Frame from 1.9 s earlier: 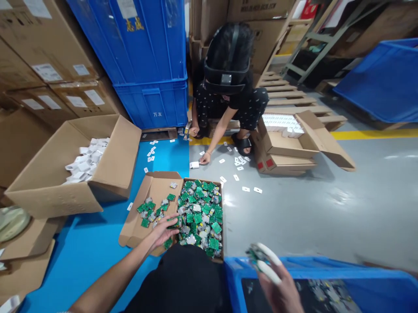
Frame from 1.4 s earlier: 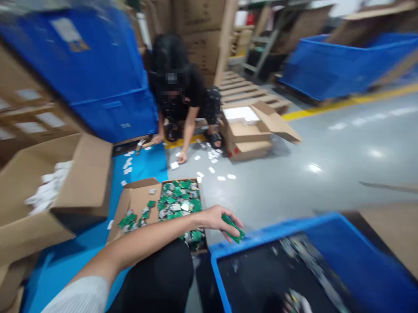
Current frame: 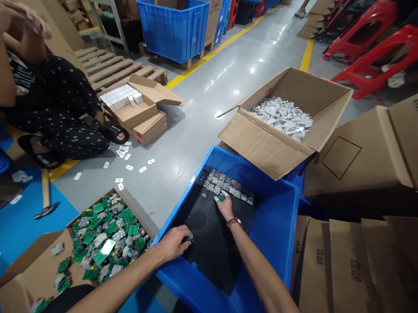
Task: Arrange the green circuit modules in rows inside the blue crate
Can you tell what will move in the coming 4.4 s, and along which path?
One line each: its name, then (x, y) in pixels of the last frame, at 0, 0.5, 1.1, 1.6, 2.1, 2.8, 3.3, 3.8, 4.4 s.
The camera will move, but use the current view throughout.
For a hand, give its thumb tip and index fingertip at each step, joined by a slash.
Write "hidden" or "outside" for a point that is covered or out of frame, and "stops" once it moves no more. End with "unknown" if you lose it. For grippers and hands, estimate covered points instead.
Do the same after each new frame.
handful of green circuit modules: (187, 240) (187, 238) (190, 223) (186, 223) (191, 226) (193, 223) (235, 204) (231, 202) hidden
left hand: (189, 242)/(193, 239) (189, 239)/(192, 237) (194, 226)/(194, 216) (193, 227)/(191, 217) (198, 230)/(194, 219) (179, 225)/(189, 218) (174, 222)/(186, 219) (176, 225)/(188, 220) (100, 237)/(93, 225)
right hand: (217, 196)/(221, 190) (223, 205)/(224, 197) (193, 216)/(189, 213) (227, 216)/(230, 211) (226, 201)/(230, 196) (193, 231)/(191, 221) (232, 205)/(237, 201) (225, 197)/(231, 194) (130, 254)/(139, 247)

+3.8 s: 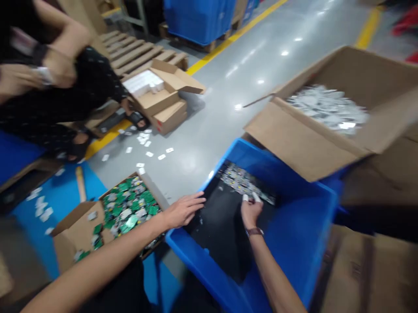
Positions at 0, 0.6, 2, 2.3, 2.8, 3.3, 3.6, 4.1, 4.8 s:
handful of green circuit modules: hidden hidden hidden hidden (93, 253) (91, 267) (91, 264) (91, 246) (174, 209)
handful of green circuit modules: hidden hidden hidden hidden hidden (119, 236) (123, 234) (116, 226) (251, 219)
left hand: (195, 213)/(208, 210) (125, 214)/(119, 204) (111, 243)/(112, 235) (116, 245)/(115, 231) (86, 243)/(90, 243) (87, 256)/(91, 246) (89, 248)/(93, 241) (86, 234)/(88, 229) (180, 215)/(183, 201)
right hand: (244, 193)/(250, 190) (152, 233)/(159, 228) (127, 229)/(120, 229) (129, 226)/(125, 222) (124, 222)/(127, 220) (123, 236)/(126, 237) (125, 233)/(125, 232) (113, 226)/(117, 229) (252, 211)/(247, 217)

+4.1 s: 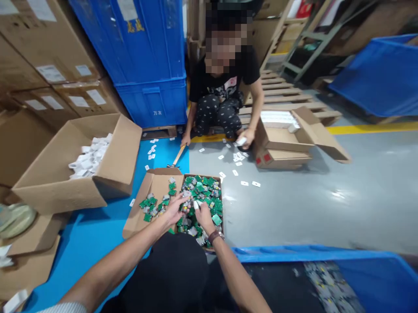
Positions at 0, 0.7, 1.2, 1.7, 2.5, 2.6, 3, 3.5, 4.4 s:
handful of green circuit modules: (186, 205) (301, 263) outside (282, 308) (284, 306) (284, 307) (283, 305) (287, 306) (289, 310)
handful of green circuit modules: (198, 206) outside outside outside outside outside outside outside outside
left hand: (191, 196)/(189, 192) (305, 274)/(303, 260) outside (279, 311)/(286, 312) (281, 310)/(286, 311) (282, 311)/(287, 311) (281, 309)/(287, 310) (283, 311)/(288, 310) outside/(290, 311)
right hand: (198, 204)/(196, 207) outside unknown

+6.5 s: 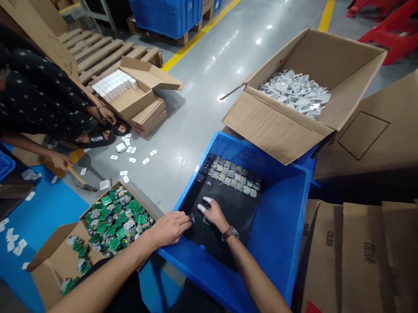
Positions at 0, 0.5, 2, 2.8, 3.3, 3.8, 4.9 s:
handful of green circuit modules: (206, 219) (214, 198) (208, 180) hidden hidden hidden hidden
left hand: (185, 229)/(191, 228) (185, 229)/(189, 229) (185, 229)/(189, 229) (185, 229)/(190, 228) (186, 229)/(191, 228) (188, 231)/(196, 228) (138, 290)/(150, 242)
right hand: (201, 201)/(203, 193) (214, 202)/(210, 193) (203, 183)/(206, 179) (215, 198)/(216, 193) (211, 186)/(216, 183) (223, 192)/(217, 187) (161, 295)/(154, 270)

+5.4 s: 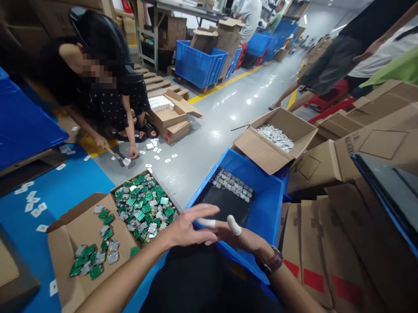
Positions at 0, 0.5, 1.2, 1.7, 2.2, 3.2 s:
white finger cot: (207, 223) hidden hidden (239, 244) (231, 239) (230, 214)
left hand: (214, 229)/(218, 215) (216, 217)/(215, 213) (252, 256)/(241, 247) (244, 248)/(233, 242) unknown
right hand: (231, 211)/(201, 226) (259, 225)/(219, 220) (232, 242)/(229, 206) (231, 243)/(228, 216) (225, 234)/(236, 236) (233, 215)/(224, 204)

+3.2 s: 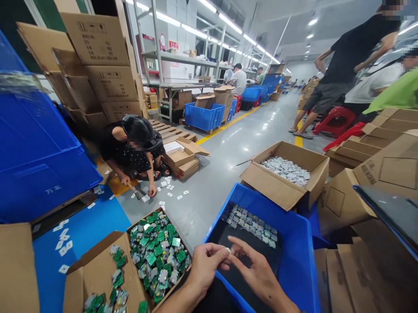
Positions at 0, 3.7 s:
white finger cot: (228, 251) (194, 78)
left hand: (229, 244)/(228, 249) (194, 74)/(192, 78)

